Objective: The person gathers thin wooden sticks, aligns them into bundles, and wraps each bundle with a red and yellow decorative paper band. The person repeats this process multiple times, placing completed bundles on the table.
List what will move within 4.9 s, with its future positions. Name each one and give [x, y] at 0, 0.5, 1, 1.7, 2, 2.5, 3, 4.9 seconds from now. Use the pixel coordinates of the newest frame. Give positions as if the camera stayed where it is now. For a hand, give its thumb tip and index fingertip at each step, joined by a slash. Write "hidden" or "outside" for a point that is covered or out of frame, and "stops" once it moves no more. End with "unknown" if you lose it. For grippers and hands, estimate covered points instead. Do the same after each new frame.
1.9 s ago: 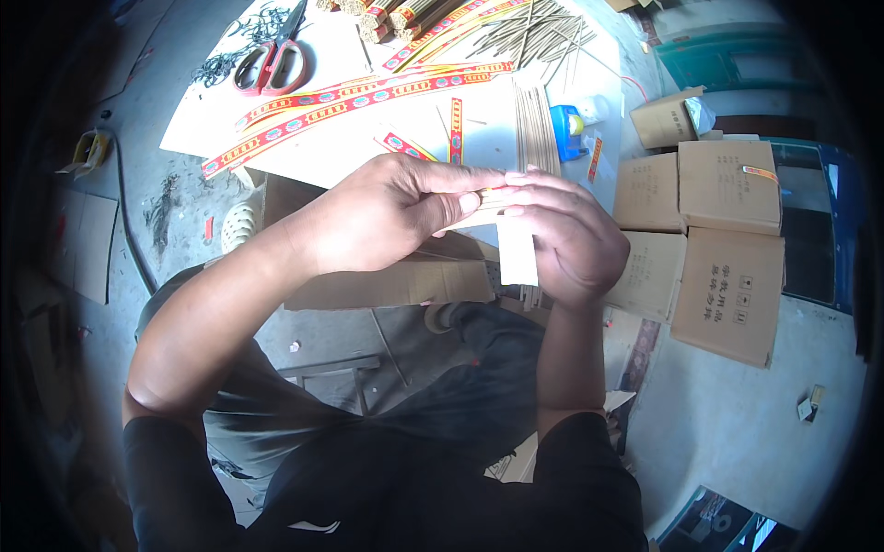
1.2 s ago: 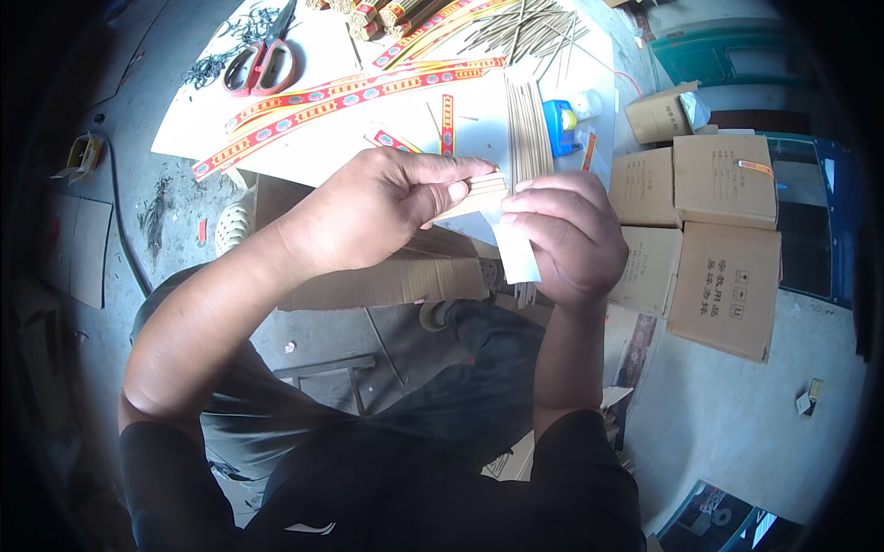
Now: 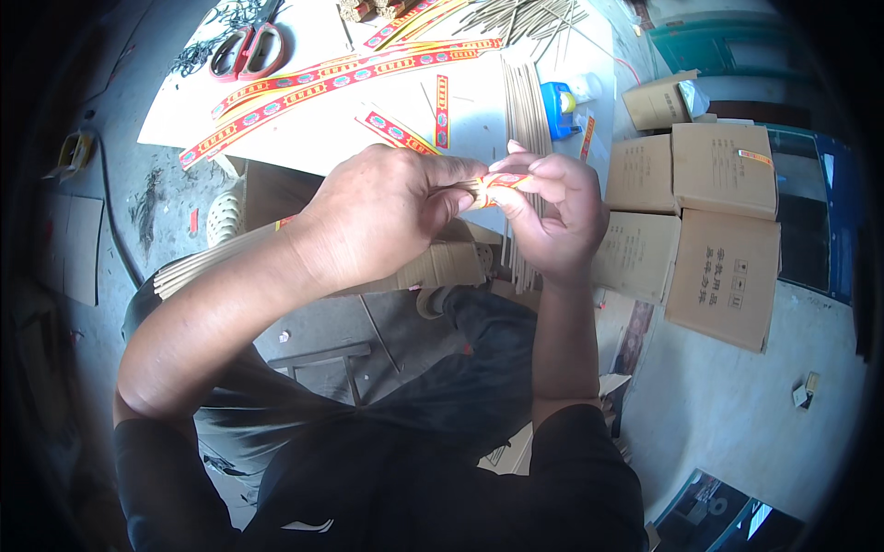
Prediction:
bundle of thin wooden sticks: [269, 235] [298, 213] [307, 202] [319, 190] [328, 185] [324, 188] [414, 223] hidden
red and yellow paper band: [497, 185] [499, 180] [507, 180] [498, 196] [497, 202] [493, 212] [506, 120] [504, 218]
left hand: [466, 199]/[474, 179] [460, 206]/[476, 186] [468, 214]/[486, 192] [469, 224]/[470, 185] [455, 231]/[476, 181] [441, 213]/[501, 200] [434, 93]/[481, 140] [508, 241]/[488, 215]
right hand: [492, 186]/[527, 166] [498, 189]/[534, 141] [502, 196]/[524, 142] [496, 185]/[507, 151] [496, 185]/[497, 157] [491, 168]/[479, 164] [530, 167]/[585, 155] [505, 235]/[533, 211]

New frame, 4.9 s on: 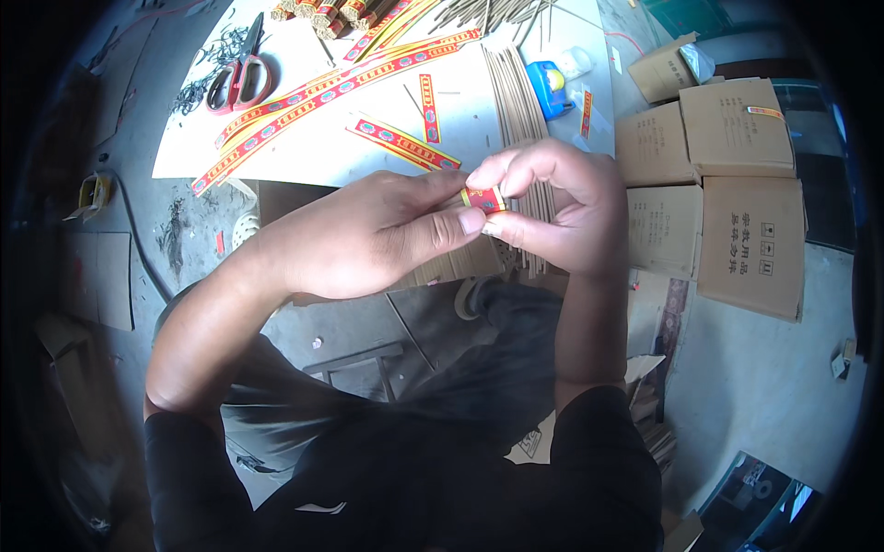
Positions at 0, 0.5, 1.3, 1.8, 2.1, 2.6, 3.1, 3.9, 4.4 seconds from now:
bundle of thin wooden sticks: hidden [454, 192] [343, 222] [349, 217] [350, 218] [353, 219] [352, 220] [469, 116] [468, 126]
red and yellow paper band: [483, 200] [480, 189] [450, 84] [455, 78] [457, 82] [460, 81] [459, 87] [498, 117] [490, 115]
left hand: [483, 221]/[474, 200] [481, 210]/[480, 190] [436, 86]/[454, 99] [439, 81]/[453, 107] [442, 81]/[454, 107] [446, 90]/[456, 108] [447, 87]/[459, 110] [488, 126]/[496, 129] [492, 135]/[495, 128]
right hand: [490, 217]/[509, 188] [495, 193]/[490, 117] [563, 97]/[561, 99] [557, 99]/[557, 102] [563, 94]/[556, 97] [563, 105]/[556, 104] [558, 109]/[552, 109] [524, 142]/[521, 137] [512, 132]/[516, 130]

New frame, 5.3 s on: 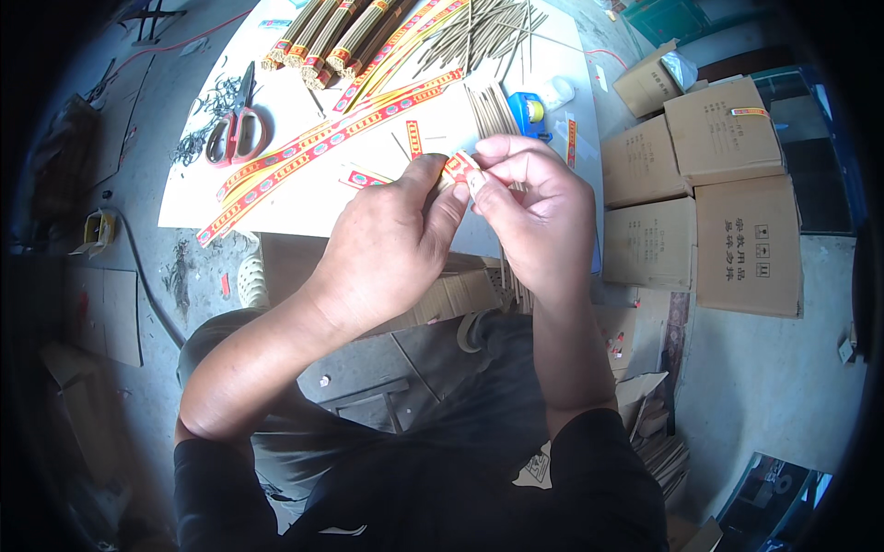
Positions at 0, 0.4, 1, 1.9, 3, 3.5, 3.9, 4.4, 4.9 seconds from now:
bundle of thin wooden sticks: [446, 179] [445, 172] [437, 162] [463, 173] [377, 235] [642, 241] [608, 211] [579, 190] [522, 219]
red and yellow paper band: [461, 170] [456, 167] [439, 154] [457, 165] [398, 76] [480, 205] [482, 243] hidden hidden
left hand: [462, 191]/[440, 181] [455, 184]/[439, 176] [432, 171]/[436, 182] [443, 185]/[451, 184] [373, 93]/[419, 113] [414, 156]/[440, 222] [408, 167]/[414, 209] [492, 282]/[497, 213] [457, 316]/[455, 305]
right hand: [481, 178]/[479, 177] [471, 172]/[491, 140] [457, 168]/[476, 121] [463, 181]/[460, 131] [498, 165]/[532, 106] [668, 224]/[711, 185] [552, 184]/[559, 190] [553, 164]/[560, 140] [581, 137]/[580, 129]

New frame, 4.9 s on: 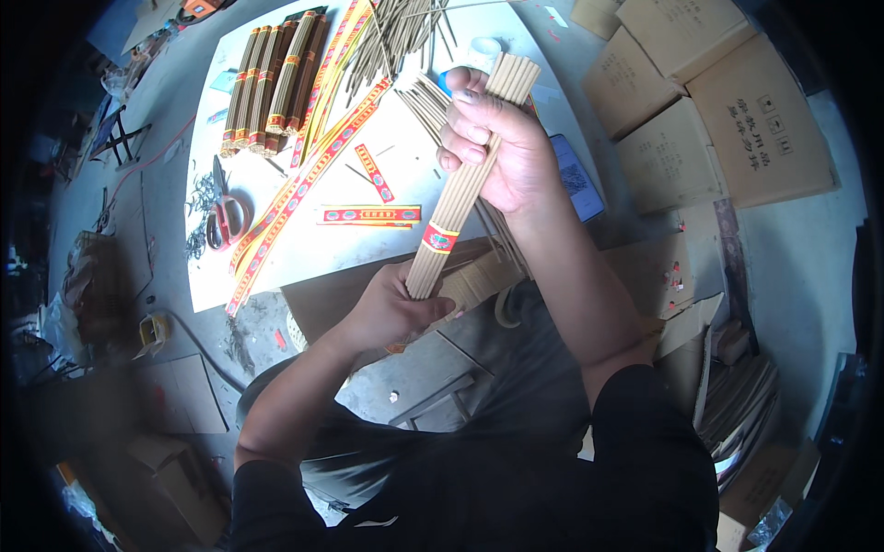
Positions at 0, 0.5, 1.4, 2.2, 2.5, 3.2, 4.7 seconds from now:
bundle of thin wooden sticks: [460, 196] [440, 214] [396, 270] [407, 281] [408, 268] [406, 259] [296, 287]
red and yellow paper band: hidden hidden [370, 387] hidden hidden hidden [329, 401]
red and yellow paper band: [372, 214] [372, 214] [372, 214] [372, 214] [372, 214] [372, 214] [344, 226]
left hand: [451, 306]/[449, 296] [447, 313]/[438, 301] [431, 275]/[431, 263] [430, 284]/[423, 267] [432, 267]/[426, 252] [426, 257]/[415, 254] [255, 222]/[298, 225]
right hand: [459, 96]/[460, 88] [425, 110]/[428, 101] [353, 213]/[338, 189] [376, 261]/[347, 201] [380, 175]/[372, 177] [388, 169]/[384, 176] [379, 223]/[372, 212]

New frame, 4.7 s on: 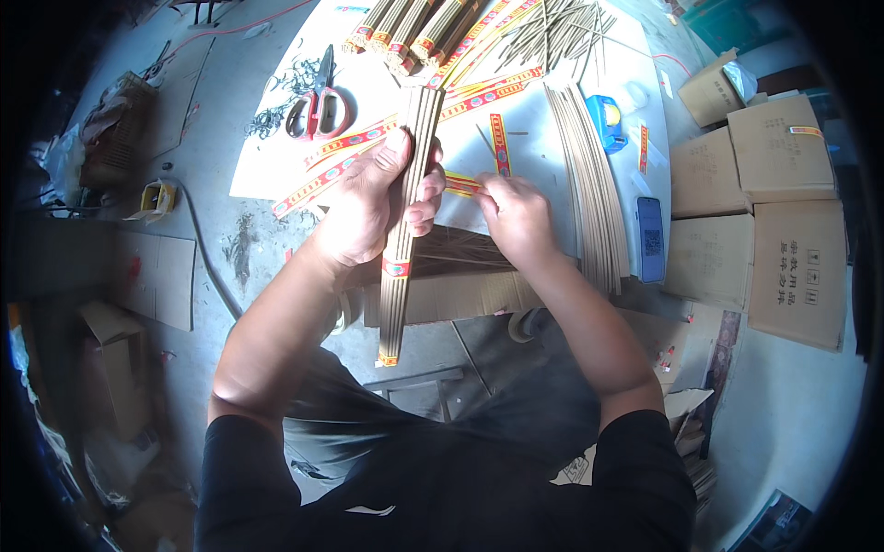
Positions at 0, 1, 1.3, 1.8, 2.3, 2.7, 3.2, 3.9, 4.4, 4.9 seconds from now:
bundle of thin wooden sticks: [405, 221] [416, 218] [487, 156] [502, 181] [507, 182] [504, 168] [502, 168] [499, 170] [519, 211] [515, 229]
red and yellow paper band: [388, 360] [406, 373] hidden hidden hidden hidden hidden hidden [253, 299] [249, 292]
red and yellow paper band: [456, 182] [548, 174] [559, 180] [566, 200] [570, 209] [568, 230] [562, 220] [552, 241] [566, 257] [562, 257]
left hand: [396, 129]/[437, 158] [381, 113]/[455, 160] [482, 167]/[488, 176] [507, 207]/[497, 142] [509, 210]/[521, 146] [504, 198]/[517, 143] [497, 197]/[508, 145] [501, 191]/[504, 152] [517, 228]/[516, 198] [521, 243]/[519, 214]
right hand: [480, 195]/[480, 182] [543, 156]/[530, 147] [552, 167]/[542, 166] [562, 183]/[548, 176] [562, 190]/[549, 181] [552, 196]/[564, 182] [551, 203]/[564, 192] [547, 226]/[541, 205] [553, 227]/[556, 217] [558, 226]/[552, 220]

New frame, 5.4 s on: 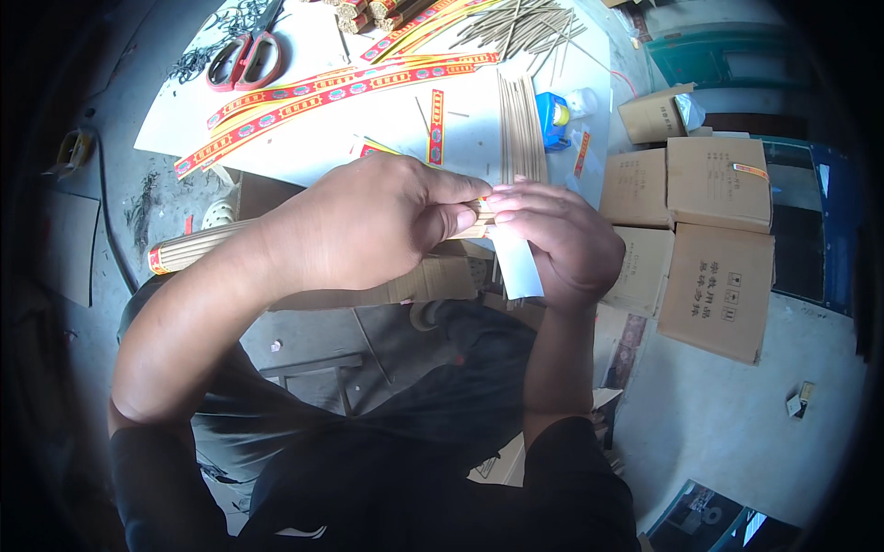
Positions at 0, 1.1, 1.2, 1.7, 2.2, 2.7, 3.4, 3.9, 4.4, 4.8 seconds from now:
bundle of thin wooden sticks: [242, 235] [475, 195] [481, 190] [280, 233] [249, 237] [282, 222] [288, 224] [298, 219] stops
red and yellow paper band: [156, 259] [178, 271] [175, 272] [171, 268] [151, 266] [151, 251] [168, 255] [185, 249] [194, 237] [195, 241]
red and yellow paper band: [512, 255] [512, 263] [508, 259] [509, 252] [519, 236] [514, 238] [524, 233] [529, 240] [538, 252] [526, 250]
left hand: [467, 218]/[479, 202] [473, 201]/[477, 185] [471, 193]/[473, 179] [475, 220]/[473, 201] [471, 233]/[470, 203] [453, 235]/[458, 193] [468, 235]/[473, 197] [472, 239]/[490, 206] [471, 236]/[506, 196] [467, 234]/[500, 197]
right hand: [500, 218]/[508, 214] [503, 228]/[516, 229] [506, 230]/[514, 234] [494, 227]/[511, 221] [498, 211]/[512, 208] [499, 214]/[511, 209] [503, 213]/[520, 209] [507, 218]/[527, 215] [519, 225]/[536, 223] [525, 220]/[525, 220]

